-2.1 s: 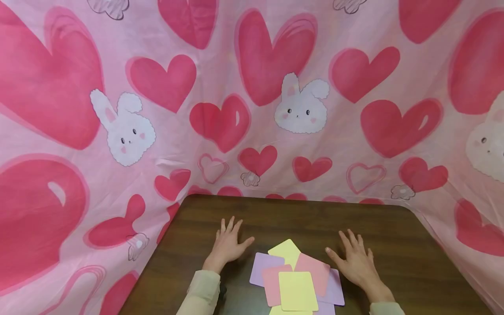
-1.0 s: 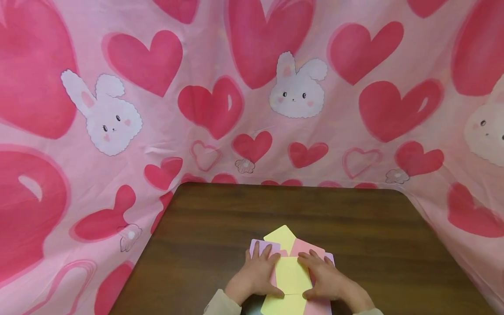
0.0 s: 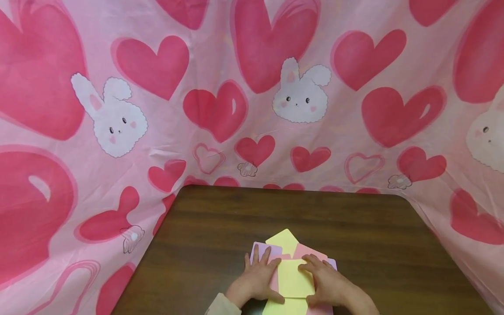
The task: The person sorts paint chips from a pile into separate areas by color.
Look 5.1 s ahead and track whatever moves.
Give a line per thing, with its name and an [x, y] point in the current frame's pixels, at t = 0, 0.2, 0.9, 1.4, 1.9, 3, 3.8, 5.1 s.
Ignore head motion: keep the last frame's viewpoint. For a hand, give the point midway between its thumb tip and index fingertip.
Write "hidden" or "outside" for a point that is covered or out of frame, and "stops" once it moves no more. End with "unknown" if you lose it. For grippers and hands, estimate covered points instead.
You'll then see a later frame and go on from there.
yellow paint chip: [296, 278] [294, 275] [272, 267] [243, 256] [229, 251] stops
pink paint chip: [308, 252] [308, 252] [308, 252] [308, 252] [308, 252] [308, 252] [308, 252] [319, 268]
left hand: [283, 284] [282, 280] [262, 269] [233, 258] [217, 253] [258, 254] [304, 263] [307, 270]
right hand: [303, 288] [302, 285] [284, 277] [256, 266] [238, 262] [272, 250] [324, 270] [321, 280]

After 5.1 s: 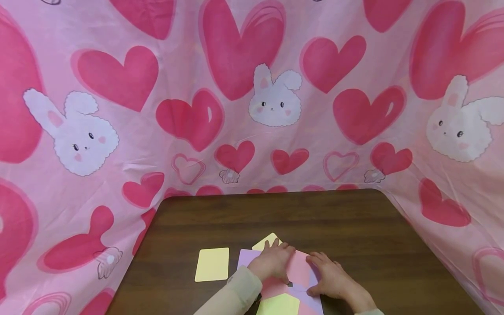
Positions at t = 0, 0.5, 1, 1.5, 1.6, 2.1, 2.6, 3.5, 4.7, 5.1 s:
pink paint chip: [300, 269] [300, 268] [311, 263] [338, 264] [344, 263] [351, 268] stops
left hand: [293, 271] [293, 271] [305, 268] [329, 270] [335, 269] [343, 274] [335, 269] [301, 277] stops
right hand: [308, 280] [306, 278] [317, 274] [347, 274] [352, 273] [361, 277] [357, 274] [320, 277] stops

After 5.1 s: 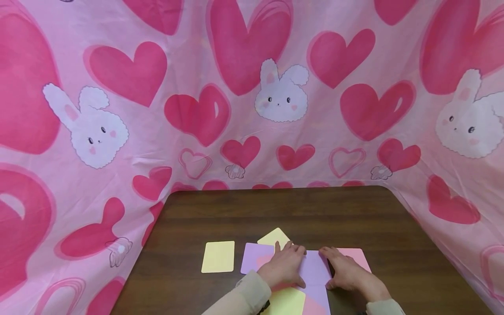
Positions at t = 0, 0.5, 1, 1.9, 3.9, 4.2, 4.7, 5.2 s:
purple paint chip: [314, 268] [313, 268] [316, 267] [346, 275] [360, 289] stops
pink paint chip: [262, 262] [262, 262] [262, 262] [262, 262] [262, 262] [262, 262] [262, 262] [272, 265]
left hand: [306, 275] [306, 274] [306, 273] [334, 280] [355, 310] [336, 279] [285, 261] [265, 273]
right hand: [324, 274] [324, 273] [325, 271] [356, 281] unknown

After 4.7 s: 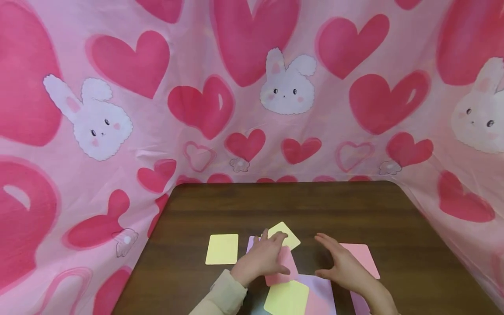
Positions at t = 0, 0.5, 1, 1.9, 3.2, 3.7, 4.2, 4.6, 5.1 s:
pink paint chip: [283, 267] [276, 266] [276, 268] [273, 266] [275, 260] [279, 256] [298, 252] [331, 246] [362, 247]
left hand: [289, 257] [269, 267] [272, 274] [273, 275] [272, 269] [275, 265] [288, 259] [316, 253] [346, 255]
right hand: [316, 258] [293, 261] [291, 269] [290, 272] [288, 266] [290, 263] [304, 260] [331, 254] [362, 256]

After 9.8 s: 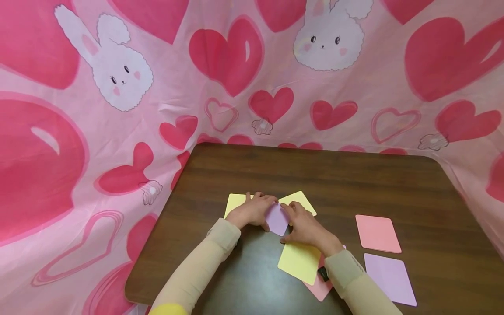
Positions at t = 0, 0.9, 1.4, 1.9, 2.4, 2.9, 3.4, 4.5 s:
purple paint chip: [277, 219] [276, 219] [288, 218] [321, 222] [368, 237] [394, 271] [391, 278] [389, 272]
left hand: [274, 219] [273, 220] [282, 220] [313, 225] [355, 242] [380, 276] [378, 284] [300, 204]
right hand: [281, 225] [280, 222] [298, 223] [330, 229] [378, 248] [403, 280] [400, 287] [349, 220]

